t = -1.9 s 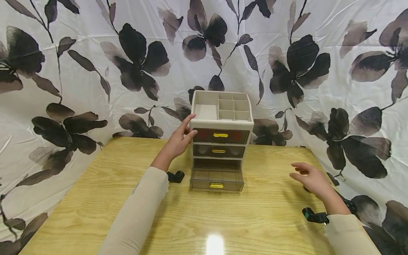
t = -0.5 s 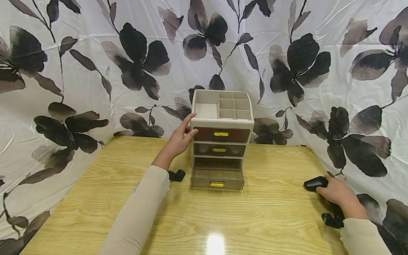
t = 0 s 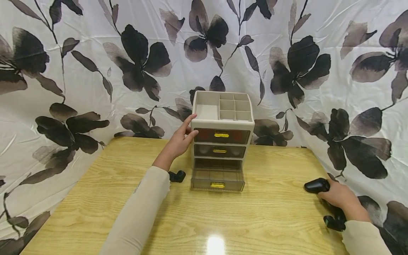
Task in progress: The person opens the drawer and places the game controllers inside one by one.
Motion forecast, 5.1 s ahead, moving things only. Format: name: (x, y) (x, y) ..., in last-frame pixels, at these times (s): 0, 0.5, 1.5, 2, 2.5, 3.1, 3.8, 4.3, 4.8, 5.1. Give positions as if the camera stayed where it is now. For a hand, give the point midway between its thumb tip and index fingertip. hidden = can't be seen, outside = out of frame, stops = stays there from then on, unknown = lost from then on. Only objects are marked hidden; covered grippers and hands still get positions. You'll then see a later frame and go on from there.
black game controller: (323, 189) (323, 190) (304, 177) (292, 170) (283, 167) (270, 165) (254, 159) (244, 157) (234, 156) (227, 156)
right hand: (315, 185) (316, 186) (296, 173) (284, 166) (276, 163) (263, 159) (248, 154) (238, 153) (228, 152) (221, 152)

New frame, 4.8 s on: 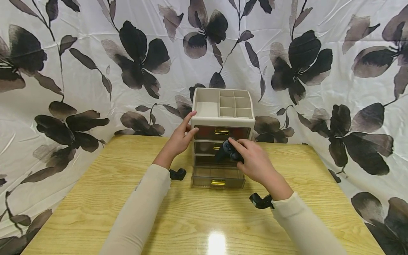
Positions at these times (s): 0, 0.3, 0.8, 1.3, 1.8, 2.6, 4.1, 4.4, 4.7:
black game controller: (234, 154) (227, 154) (221, 156) (216, 160) (214, 163) (212, 167) (215, 171) stops
right hand: (228, 149) (222, 150) (215, 152) (209, 155) (207, 158) (206, 162) (209, 166) stops

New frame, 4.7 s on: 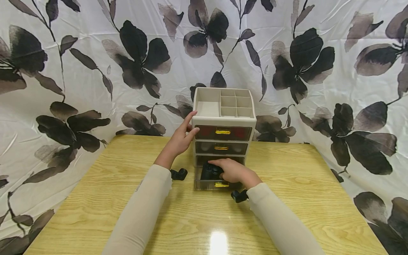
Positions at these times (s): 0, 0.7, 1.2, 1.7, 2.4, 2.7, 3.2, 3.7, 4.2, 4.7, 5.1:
right hand: (209, 167) (209, 166) (212, 167) (214, 173) (218, 181) (219, 185) (219, 187) (219, 189) (219, 189) (218, 186) (216, 183)

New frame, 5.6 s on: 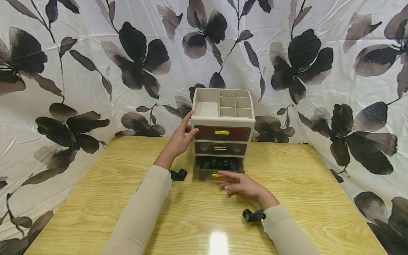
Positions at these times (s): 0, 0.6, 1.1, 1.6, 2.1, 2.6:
translucent drawer with gold handle: (219, 173) (218, 168) (219, 164) stops
right hand: (215, 178) (214, 171) (213, 167) stops

